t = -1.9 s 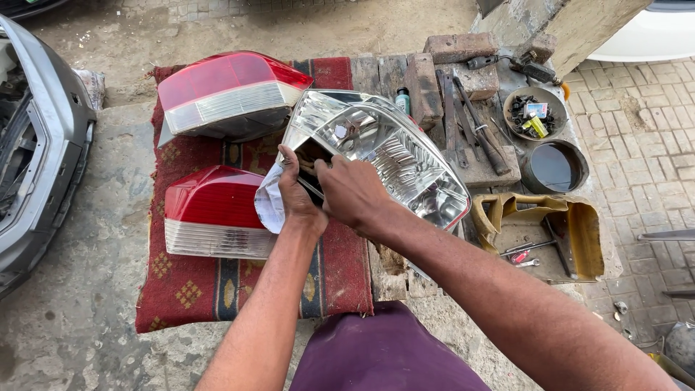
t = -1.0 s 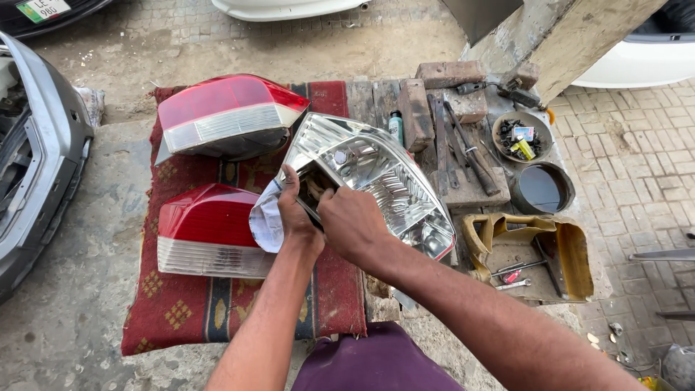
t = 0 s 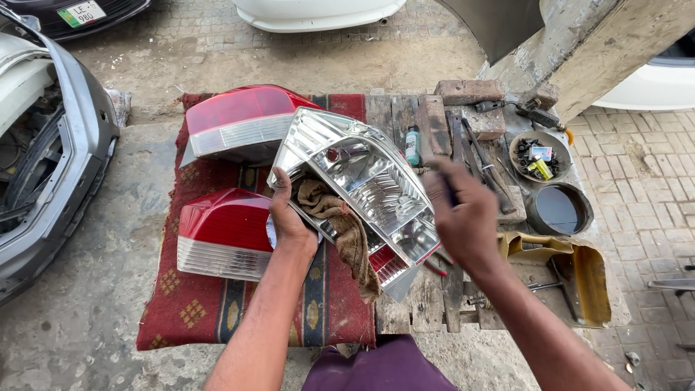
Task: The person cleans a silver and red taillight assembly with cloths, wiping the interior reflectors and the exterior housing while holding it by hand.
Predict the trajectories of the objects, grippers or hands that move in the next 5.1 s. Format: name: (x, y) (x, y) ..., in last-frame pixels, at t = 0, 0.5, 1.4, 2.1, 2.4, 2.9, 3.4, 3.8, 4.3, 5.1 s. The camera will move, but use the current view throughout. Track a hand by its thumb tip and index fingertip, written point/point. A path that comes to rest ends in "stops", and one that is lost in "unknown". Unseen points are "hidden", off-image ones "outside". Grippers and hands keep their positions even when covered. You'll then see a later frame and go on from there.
silver and red taillight assembly: (356, 198) (347, 187) (448, 181) (420, 177) (433, 184) (430, 183) (438, 179) (389, 194) (355, 144) (371, 146)
brown rag: (342, 228) (342, 228) (385, 243) (422, 280) (422, 280) (422, 280) (422, 280) (422, 280) (392, 276) (404, 194)
white cloth with blue stripes: (273, 228) (298, 236) stops
blue-handled screwdriver: (446, 188) (433, 250) (438, 258) stops
left hand: (271, 174)/(300, 169) (260, 168)/(286, 156) (365, 222)/(363, 217) (321, 139)/(363, 138) (337, 147)/(363, 158) (319, 167)/(350, 164) (348, 156)/(312, 121) (389, 173)/(371, 128) (337, 155)/(315, 119) (364, 152)/(337, 119)
right hand: (425, 180)/(423, 165) (430, 238)/(436, 240) (464, 217)/(485, 155) (457, 230)/(462, 155) (485, 223)/(468, 153) (493, 178)/(462, 137) (461, 133)/(430, 123) (431, 133)/(414, 98) (379, 333)/(347, 292) (393, 252)/(366, 212)

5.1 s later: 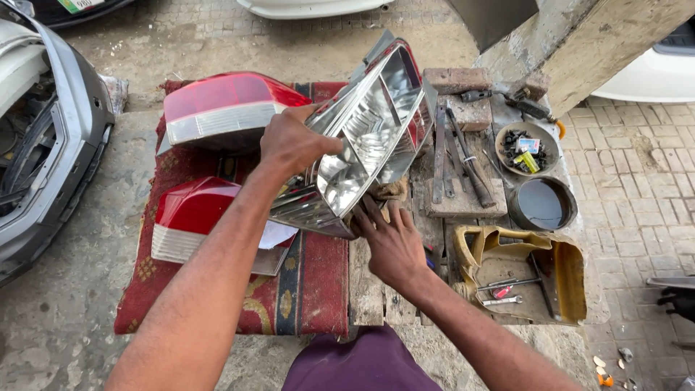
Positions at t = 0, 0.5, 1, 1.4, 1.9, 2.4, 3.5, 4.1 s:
silver and red taillight assembly: (356, 141) (359, 149) (362, 154) (338, 151) (347, 152) (321, 159) (261, 123) (246, 128)
brown rag: (386, 192) (372, 219) (375, 237) (435, 261) (386, 222) (402, 201) (367, 298) (367, 298)
white cloth with blue stripes: (277, 234) (277, 234) (277, 234) (277, 234) (277, 234) (277, 234) (342, 171) (310, 202)
left hand: (347, 148)/(323, 113) (344, 148)/(322, 114) (347, 156)/(329, 122) (328, 154)/(315, 120) (342, 152)/(324, 119) (306, 160)/(293, 131) (236, 132)/(212, 104) (225, 138)/(205, 110)
right hand: (380, 250)/(352, 208) (368, 243)/(347, 233) (385, 257)/(367, 252) (412, 236)/(409, 233) (358, 247)/(350, 248) (409, 195)/(411, 185) (336, 207)/(356, 207) (432, 107)/(424, 112)

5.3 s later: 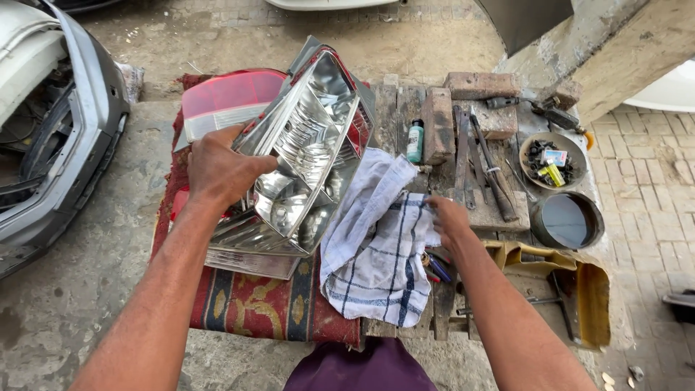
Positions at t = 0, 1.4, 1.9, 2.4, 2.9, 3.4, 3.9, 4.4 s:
silver and red taillight assembly: (299, 154) (294, 145) (295, 153) (313, 158) (313, 161) (322, 159) (325, 169) (336, 178)
white cloth with blue stripes: (378, 241) (418, 255) (406, 234) (401, 262) (412, 241) (428, 237) (390, 235) (392, 239)
left hand: (282, 164)/(256, 132) (273, 151)/(257, 113) (278, 158)/(249, 124) (291, 160)/(268, 129) (302, 168)/(277, 134) (307, 168)/(289, 126) (317, 173)/(296, 134) (331, 185)/(328, 143)
right hand: (428, 195)/(430, 202) (615, 55)/(603, 68) (482, 222)/(476, 195) (444, 252)/(455, 264) (483, 196)/(481, 178) (505, 186)/(502, 187) (409, 178)/(397, 193) (319, 258)/(293, 209)

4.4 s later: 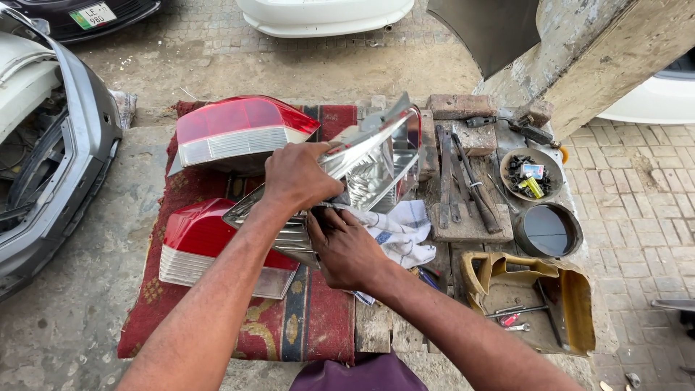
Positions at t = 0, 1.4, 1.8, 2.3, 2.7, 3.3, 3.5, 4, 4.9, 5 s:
silver and red taillight assembly: (342, 179) (336, 166) (348, 164) (357, 163) (353, 164) (358, 173) (351, 178) (359, 156) (373, 163) (371, 155)
white cloth with blue stripes: (396, 234) (378, 227) (389, 235) (391, 231) (394, 233) (393, 233) (393, 234) (385, 234) stops
left hand: (338, 184)/(334, 147) (325, 175)/(325, 137) (334, 177)/(330, 144) (350, 174)/(328, 146) (344, 178)/(340, 139) (344, 180)/(342, 146) (347, 185)/(344, 153) (341, 173)/(342, 134) (350, 174)/(343, 140) (350, 170)/(340, 137)
right hand: (328, 256)/(303, 209) (349, 219)/(345, 233) (333, 264)/(327, 221) (332, 253)/(323, 215) (351, 250)/(333, 216) (339, 246)/(323, 212) (337, 251)/(325, 214) (359, 247)/(338, 209) (353, 244)/(331, 217) (365, 236)/(343, 215)

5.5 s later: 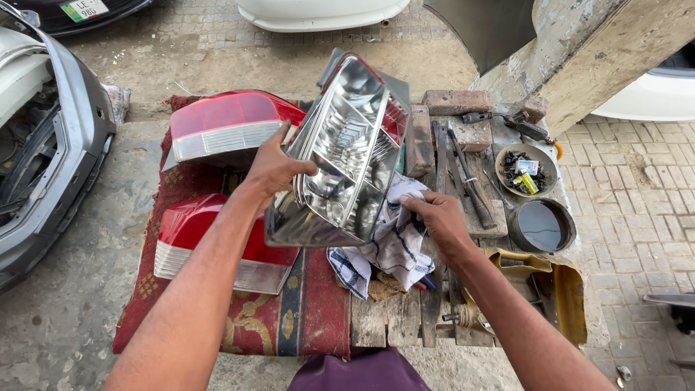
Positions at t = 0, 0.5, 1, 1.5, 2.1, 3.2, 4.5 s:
silver and red taillight assembly: (339, 150) (309, 142) (354, 114) (371, 107) (365, 108) (349, 104) (358, 114)
white cloth with blue stripes: (389, 241) (383, 225) (373, 223) (381, 228) (378, 228) (367, 229) (367, 243)
left hand: (315, 171)/(288, 123) (302, 166)/(267, 142) (339, 176)/(302, 109) (351, 180)/(321, 107) (349, 176)/(314, 104) (335, 170)/(296, 105) (344, 177)/(311, 112)
right hand: (401, 199)/(401, 202) (416, 181)/(424, 177) (328, 242)/(332, 213) (336, 244)/(343, 202) (339, 236)/(341, 215) (369, 189)/(361, 185) (339, 240)/(328, 221)

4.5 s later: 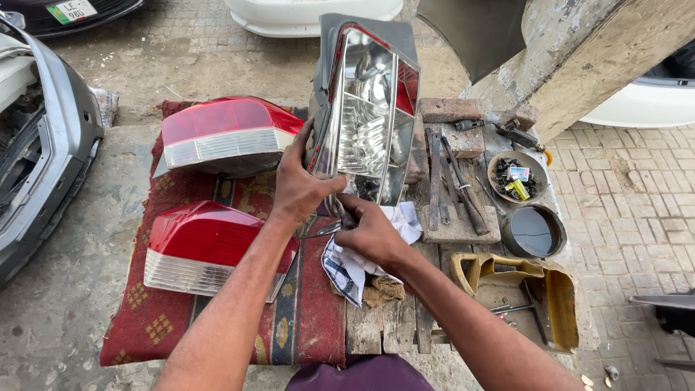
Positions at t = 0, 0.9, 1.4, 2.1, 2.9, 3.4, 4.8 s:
silver and red taillight assembly: (361, 119) (352, 124) (348, 84) (321, 88) (333, 95) (340, 99) (272, 117)
white cloth with blue stripes: (369, 248) (364, 251) (367, 243) (363, 245) (359, 244) (353, 241) (377, 229)
left hand: (346, 182)/(314, 117) (344, 136)/(305, 122) (337, 136)/(310, 119) (335, 171)/(313, 152) (336, 170)/(307, 139) (336, 170)/(310, 132) (264, 174)/(245, 174)
right hand: (341, 245)/(330, 226) (308, 227)/(322, 208) (314, 217)/(337, 198) (302, 232)/(332, 198) (335, 244)/(341, 183) (363, 227)/(351, 206) (429, 167)/(419, 176)

